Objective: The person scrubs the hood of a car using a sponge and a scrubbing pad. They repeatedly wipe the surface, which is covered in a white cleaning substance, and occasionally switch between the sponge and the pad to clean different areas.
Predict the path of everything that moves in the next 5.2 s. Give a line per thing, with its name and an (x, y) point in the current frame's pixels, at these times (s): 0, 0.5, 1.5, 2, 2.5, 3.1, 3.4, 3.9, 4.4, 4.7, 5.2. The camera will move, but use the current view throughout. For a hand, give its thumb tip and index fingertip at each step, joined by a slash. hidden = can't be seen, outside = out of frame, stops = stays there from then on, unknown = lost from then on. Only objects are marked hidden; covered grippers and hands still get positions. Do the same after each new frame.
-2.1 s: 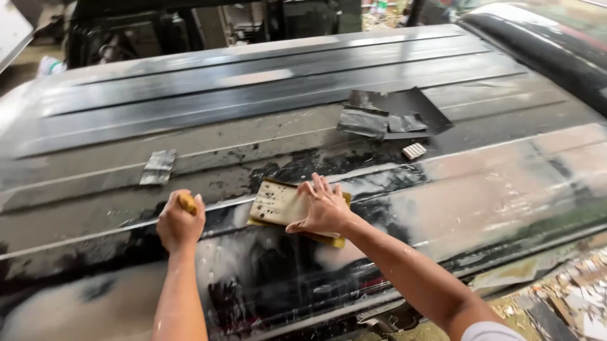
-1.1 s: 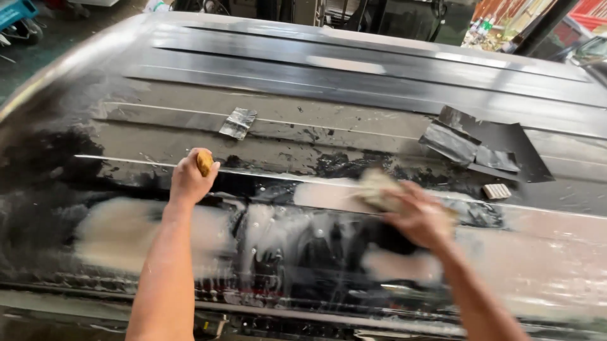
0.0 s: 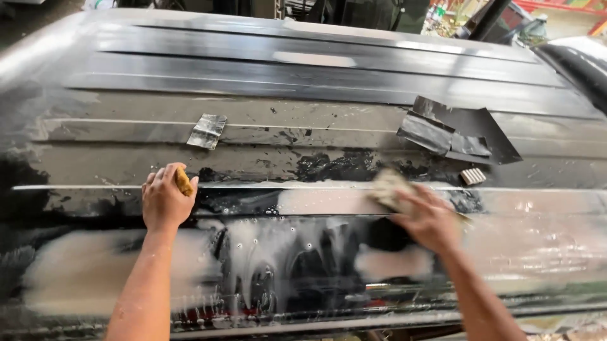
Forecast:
yellow sponge: (183, 181) (178, 178) (165, 181) hidden hidden (174, 178) stops
cream rectangular sanding block: (413, 200) (394, 196) (391, 193) (405, 195) (410, 199) (349, 194) (379, 192) (373, 200) (382, 196) (283, 204) (311, 203)
gray sandpaper sheet with yellow backing: (415, 203) (396, 199) (393, 196) (408, 198) (413, 202) (352, 196) (381, 194) (375, 202) (385, 198) (287, 205) (314, 204)
left hand: (196, 180)/(182, 168) (190, 177)/(179, 168) (181, 175)/(170, 170) unknown
right hand: (388, 221)/(391, 195) (374, 213)/(377, 187) (370, 213)/(367, 185) (378, 216)/(378, 186) (383, 214)/(385, 189) (337, 214)/(334, 186) (365, 212)/(364, 185) (359, 218)/(361, 189) (367, 219)/(368, 190) (283, 230)/(272, 200) (306, 229)/(297, 199)

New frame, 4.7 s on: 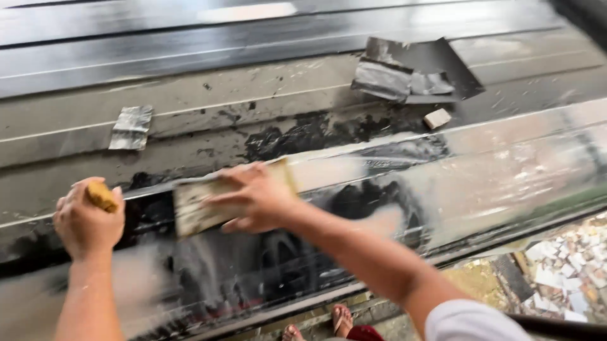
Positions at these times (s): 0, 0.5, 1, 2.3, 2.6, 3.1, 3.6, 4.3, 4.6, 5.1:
cream rectangular sanding block: (232, 197) (262, 190) (261, 190) (319, 183) (303, 177) (311, 174) (316, 166) (261, 177) (331, 162) (365, 159)
gray sandpaper sheet with yellow backing: (236, 197) (265, 190) (263, 190) (322, 185) (306, 178) (314, 175) (319, 167) (264, 176) (334, 163) (367, 160)
right hand: (238, 224)/(218, 195) (262, 219)/(245, 189) (260, 217)/(243, 189) (314, 213)/(298, 185) (300, 204)/(283, 183) (308, 198)/(292, 179) (307, 196)/(296, 179) (263, 207)/(245, 189) (320, 192)/(311, 174) (354, 190)/(344, 171)

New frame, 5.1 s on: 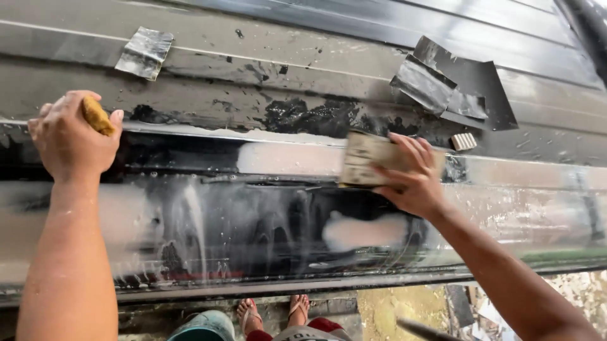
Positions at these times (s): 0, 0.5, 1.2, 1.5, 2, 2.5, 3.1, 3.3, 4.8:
yellow sponge: (97, 115) (99, 118) (99, 116) (88, 117) (93, 119) (98, 119) (80, 113) (82, 140) (464, 176)
cream rectangular sanding block: (391, 163) (406, 172) (359, 165) (324, 165) (269, 163) (226, 162) (230, 167) (204, 172) (230, 182)
gray sandpaper sheet with yellow backing: (393, 165) (409, 174) (361, 167) (327, 167) (272, 164) (230, 163) (233, 169) (206, 176) (231, 191)
left hand: (116, 114)/(98, 105) (116, 114)/(98, 106) (116, 112)/(95, 104) (113, 112)/(90, 102) (116, 116)/(93, 106) (107, 111)/(91, 114) (85, 105)/(88, 103) (108, 131)/(92, 127) (423, 213)/(409, 174)
right hand: (369, 191)/(366, 169) (383, 192)/(383, 171) (341, 190)/(338, 167) (320, 187)/(310, 166) (261, 192)/(247, 168) (212, 190)/(204, 162) (197, 194)/(187, 165) (173, 173)/(180, 139) (454, 171)/(464, 156)

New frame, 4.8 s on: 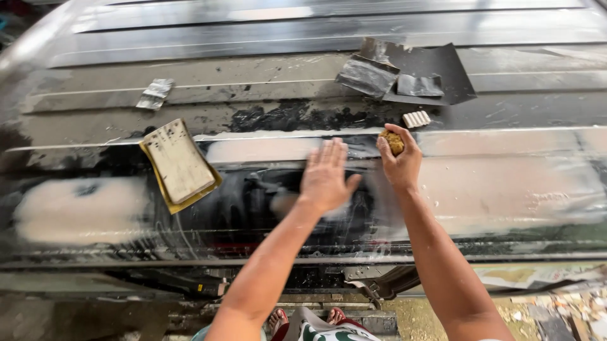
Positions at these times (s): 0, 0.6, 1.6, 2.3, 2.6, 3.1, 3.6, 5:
yellow sponge: (392, 142) (391, 142) (311, 170) (247, 183) (236, 256) (240, 277) (282, 196) (230, 255)
cream rectangular sanding block: (179, 161) (179, 159) (224, 228) (212, 287) (152, 262) (158, 262) (193, 256) (237, 251)
gray sandpaper sheet with yellow backing: (181, 168) (182, 163) (225, 228) (213, 286) (154, 261) (164, 258) (213, 198) (224, 253)
left hand: (358, 181)/(344, 148) (212, 137)/(160, 146) (210, 217)/(248, 191) (214, 283)/(239, 224) (132, 255)/(176, 215) (121, 256)/(163, 212) (166, 258)/(188, 220) (219, 266)/(239, 236)
right hand: (381, 138)/(387, 124) (377, 137)/(384, 126) (296, 183)/(296, 168) (248, 211)/(233, 196) (239, 287)/(214, 238) (233, 282)/(216, 283) (253, 211)/(258, 209) (211, 281)/(215, 228)

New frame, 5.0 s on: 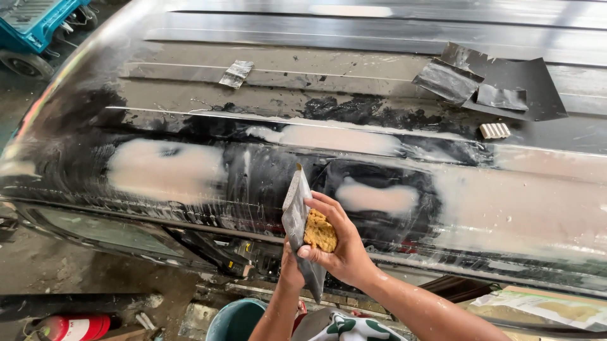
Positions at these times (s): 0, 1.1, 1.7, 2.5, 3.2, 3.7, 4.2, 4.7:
yellow sponge: (320, 231) (330, 270) (318, 259) (300, 260) (352, 171) (328, 148) (371, 135) (369, 138)
cream rectangular sanding block: (302, 232) (283, 229) (278, 221) (263, 213) (244, 167) (276, 182) (284, 180) (287, 180)
gray sandpaper sheet with yellow backing: (300, 230) (284, 229) (290, 227) (263, 215) (245, 167) (275, 186) (284, 181) (286, 182)
left hand: (284, 243)/(302, 219) (251, 217)/(281, 186) (275, 244)/(281, 197) (253, 215)/(267, 187) (263, 158)/(260, 131) (309, 172)/(291, 155) (321, 183)/(294, 156) (319, 177)/(292, 150)
right hand: (303, 251)/(305, 204) (334, 270)/(313, 258) (320, 264)/(306, 248) (294, 265)/(288, 238) (345, 174)/(330, 159) (316, 149)/(326, 132) (361, 139)/(368, 120) (360, 142)/(367, 121)

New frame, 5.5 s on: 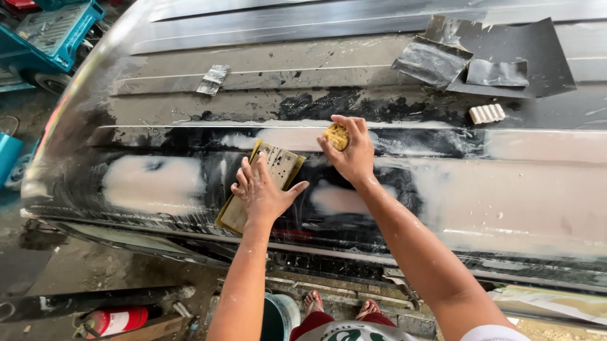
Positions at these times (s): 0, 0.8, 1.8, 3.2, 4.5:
yellow sponge: (336, 136) (264, 167) (501, 145) (495, 146) (493, 144)
cream rectangular sanding block: (260, 189) (233, 183) (285, 142) (247, 153) (269, 131)
gray sandpaper sheet with yellow backing: (260, 191) (231, 186) (285, 143) (247, 155) (268, 130)
left hand: (304, 183)/(262, 157) (238, 178)/(240, 147) (309, 164)/(320, 140) (273, 168)/(284, 143) (287, 147)/(297, 128)
right hand: (321, 141)/(333, 119) (254, 178)/(259, 136) (490, 138)/(498, 134) stops

